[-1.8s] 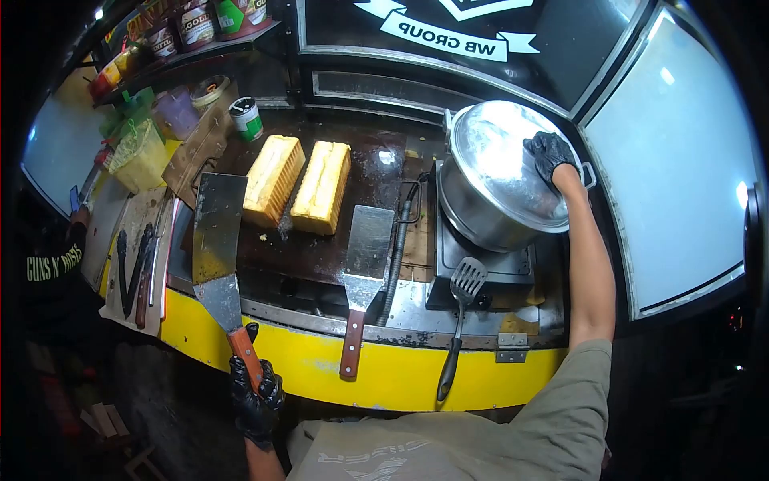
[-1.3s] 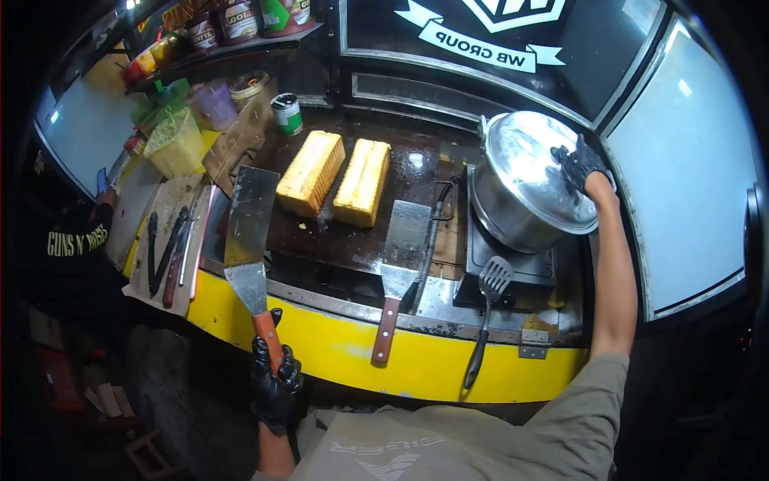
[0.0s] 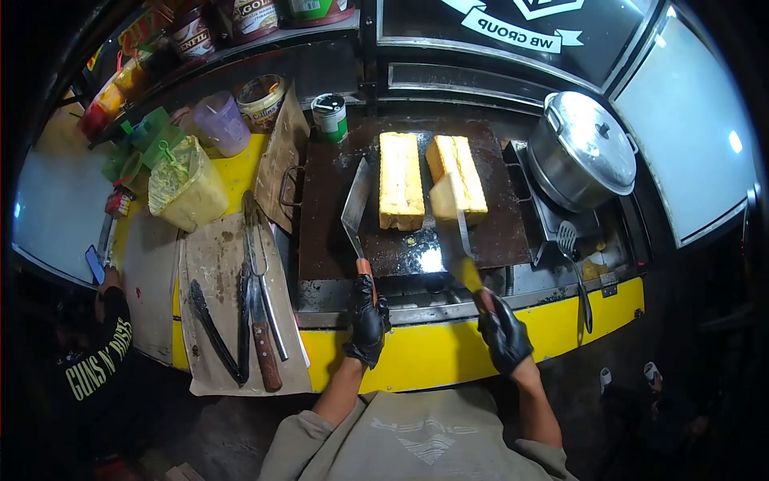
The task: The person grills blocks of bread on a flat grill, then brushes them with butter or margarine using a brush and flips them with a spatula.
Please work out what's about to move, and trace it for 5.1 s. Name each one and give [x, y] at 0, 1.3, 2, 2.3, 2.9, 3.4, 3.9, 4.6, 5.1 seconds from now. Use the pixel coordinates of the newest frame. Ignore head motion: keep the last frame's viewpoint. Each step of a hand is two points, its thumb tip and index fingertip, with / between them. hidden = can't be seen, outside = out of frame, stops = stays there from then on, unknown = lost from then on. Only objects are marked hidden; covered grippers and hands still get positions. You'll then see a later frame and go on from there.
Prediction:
metal spatula with orange wooden handle: [353, 226] [374, 179] [326, 216] [339, 190] [359, 213] [361, 228] [366, 226] [349, 235] [419, 219]
metal spatula with dark brown handle: [458, 247] [420, 182] [424, 206] [409, 191] [408, 218] [417, 229] [418, 229] [443, 231] [505, 208]
toasted bread block: [400, 180] [394, 159] [375, 192] [376, 194] [380, 179] [380, 186] [385, 184] stops
left hand: [362, 280]/[377, 282] [387, 215]/[387, 209] [342, 263]/[352, 259] [346, 231]/[346, 222] [377, 261]/[391, 282] [387, 281]/[377, 257] [391, 281]/[380, 259] [377, 292]/[385, 301] [437, 294]/[435, 279]
right hand: [491, 318]/[487, 294] [433, 201]/[431, 203] [451, 235]/[443, 224] [433, 212]/[431, 208] [435, 251]/[432, 245] [439, 263]/[435, 261] [444, 263]/[439, 260] [490, 288]/[481, 268] [527, 244]/[518, 239]

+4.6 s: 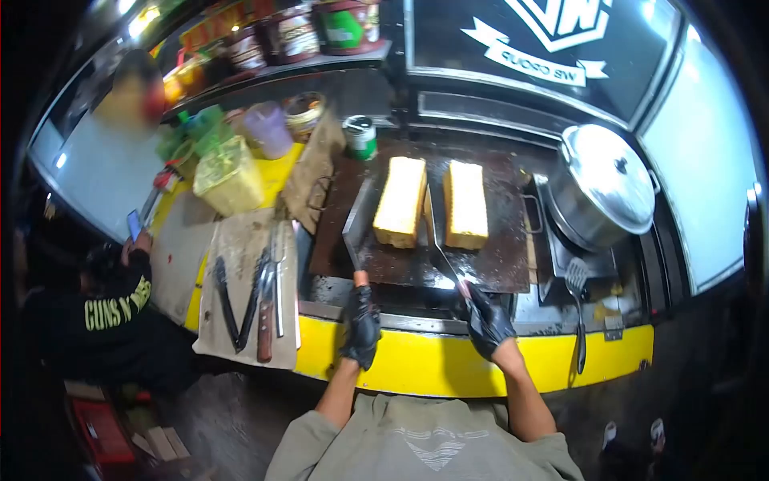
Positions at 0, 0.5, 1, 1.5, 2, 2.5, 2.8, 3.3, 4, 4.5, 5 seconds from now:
metal spatula with orange wooden handle: [352, 238] [422, 235] [454, 234] [408, 284] [435, 245] [421, 260] [351, 242] [364, 257] [364, 244] [383, 232] [388, 220]
metal spatula with dark brown handle: [436, 247] [508, 235] [496, 244] [516, 256] [481, 250] [523, 250] [447, 261] [401, 236] [417, 246] [499, 244] [479, 240]
toasted bread block: [400, 201] [400, 201] [400, 201] [400, 201] [400, 201] [400, 201] [400, 201] [382, 197] [394, 204] [418, 198] [417, 197]
left hand: [367, 291]/[374, 301] [426, 306]/[430, 294] [461, 277]/[474, 283] [398, 335]/[416, 344] [449, 301]/[444, 285] [418, 323]/[425, 333] [361, 300]/[372, 305] [342, 292]/[343, 317] [368, 295]/[374, 314] [384, 280]/[389, 288] [391, 266]/[392, 256]
right hand: [470, 306]/[465, 285] [520, 271]/[515, 266] [512, 286]/[508, 273] [536, 304]/[533, 284] [496, 291]/[492, 275] [534, 304]/[533, 283] [474, 313]/[466, 296] [435, 280]/[426, 259] [438, 291]/[432, 277] [526, 310]/[522, 286] [494, 279]/[491, 264]

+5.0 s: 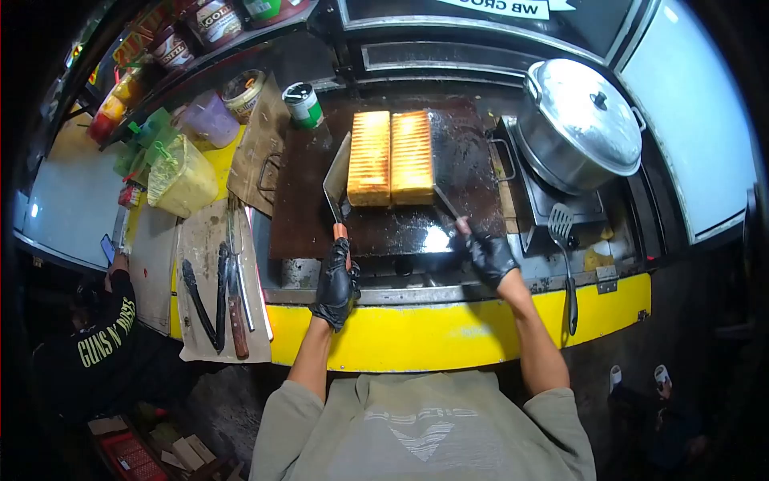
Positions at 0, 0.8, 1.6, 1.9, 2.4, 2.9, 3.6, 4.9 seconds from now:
metal spatula with orange wooden handle: [333, 190] [314, 180] [313, 162] [309, 178] [284, 180] [301, 140] [319, 142] [317, 147]
metal spatula with dark brown handle: [440, 196] [439, 171] [430, 102] [432, 105] [427, 108] [429, 116] [430, 117] [436, 146]
toasted bread block: [369, 158] [352, 154] [355, 129] [351, 139] [352, 146] [347, 158] stops
toasted bread block: [412, 156] [392, 156] [396, 126] [394, 137] [396, 145] [391, 152] [390, 154] [386, 163]
left hand: [342, 241]/[346, 228] [307, 228]/[319, 248] [319, 217]/[335, 228] [321, 244]/[334, 257] [296, 249]/[310, 254] [276, 199]/[277, 174] [290, 206]/[286, 175] [289, 208]/[284, 177]
right hand: [463, 238]/[458, 222] [487, 186]/[479, 170] [472, 112]/[459, 97] [471, 110]/[462, 101] [474, 123]/[458, 110] [478, 135]/[460, 125] [476, 135]/[465, 127] [486, 174]/[465, 165]

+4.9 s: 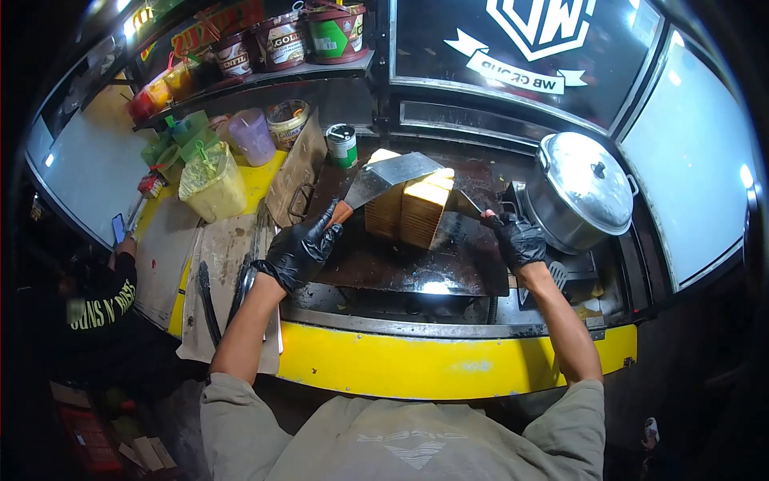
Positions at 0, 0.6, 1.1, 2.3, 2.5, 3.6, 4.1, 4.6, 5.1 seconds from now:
metal spatula with orange wooden handle: [369, 184] [360, 179] [338, 188] [336, 199] [336, 167] [380, 150] stops
metal spatula with dark brown handle: [461, 201] [475, 171] [455, 180] [429, 182] [430, 184] [470, 212] [477, 220] stops
left hand: [336, 231]/[334, 203] [326, 237]/[330, 214] [324, 240]/[334, 231] [322, 256]/[335, 250] [312, 231]/[322, 224] [329, 170]/[338, 164] [330, 174]/[341, 165] [327, 174]/[344, 168] [332, 179]/[340, 170]
right hand: [499, 228]/[483, 219] [523, 208]/[520, 197] [517, 205]/[503, 200] [488, 201]/[478, 189] [495, 203]/[477, 188] [529, 243]/[519, 223] [523, 244]/[520, 239] [524, 248]/[519, 235] [528, 247]/[522, 233]

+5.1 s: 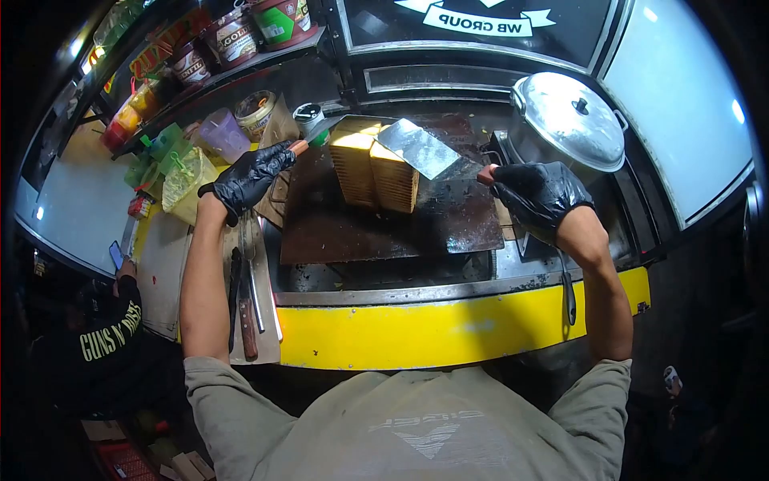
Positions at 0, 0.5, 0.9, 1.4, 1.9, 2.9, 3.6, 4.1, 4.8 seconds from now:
metal spatula with dark brown handle: [445, 165] [445, 165] [444, 165] [445, 165] [444, 165] [490, 160] [481, 219] [451, 222] [427, 173]
right hand: [504, 189]/[496, 175] [506, 188]/[498, 174] [509, 190]/[496, 172] [506, 188]/[497, 172] [507, 188]/[497, 173] [555, 197]/[550, 176] [545, 262]/[547, 229] [520, 261]/[513, 233] [488, 211]/[475, 188]

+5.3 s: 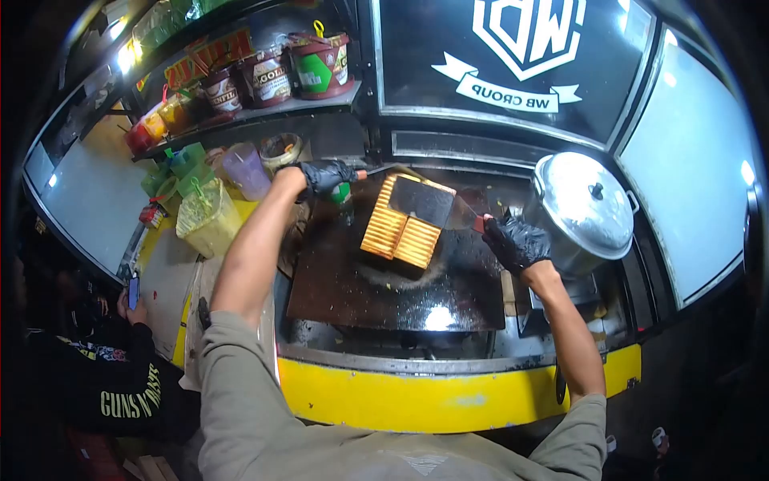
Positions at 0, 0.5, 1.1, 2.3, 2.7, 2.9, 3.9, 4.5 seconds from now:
metal spatula with orange wooden handle: [394, 167] [338, 205] [348, 229] [318, 298] [407, 297] [411, 269] [427, 278] [400, 294]
metal spatula with dark brown handle: [449, 210] [471, 261] [422, 285] [465, 311] [495, 270] [485, 252] [510, 342] [509, 308]
toasted bread block: [388, 216] [392, 208] [394, 210] [379, 269] stops
toasted bread block: [424, 228] [436, 212] [436, 212] [436, 212] [436, 212] [436, 212] [468, 261] [442, 269]
left hand: [373, 175]/[354, 183] [327, 253]/[333, 241] [334, 273]/[336, 264] [315, 366]/[331, 366] [411, 361]/[428, 367] [427, 320]/[429, 307] [408, 344]/[415, 318] [394, 358]/[401, 346]
right hand: [492, 233]/[495, 226] [492, 316]/[487, 297] [452, 326]/[445, 314] [504, 355]/[499, 340] [509, 296]/[498, 308] [500, 280]/[490, 285] [543, 372]/[543, 358] [534, 355]/[533, 337]

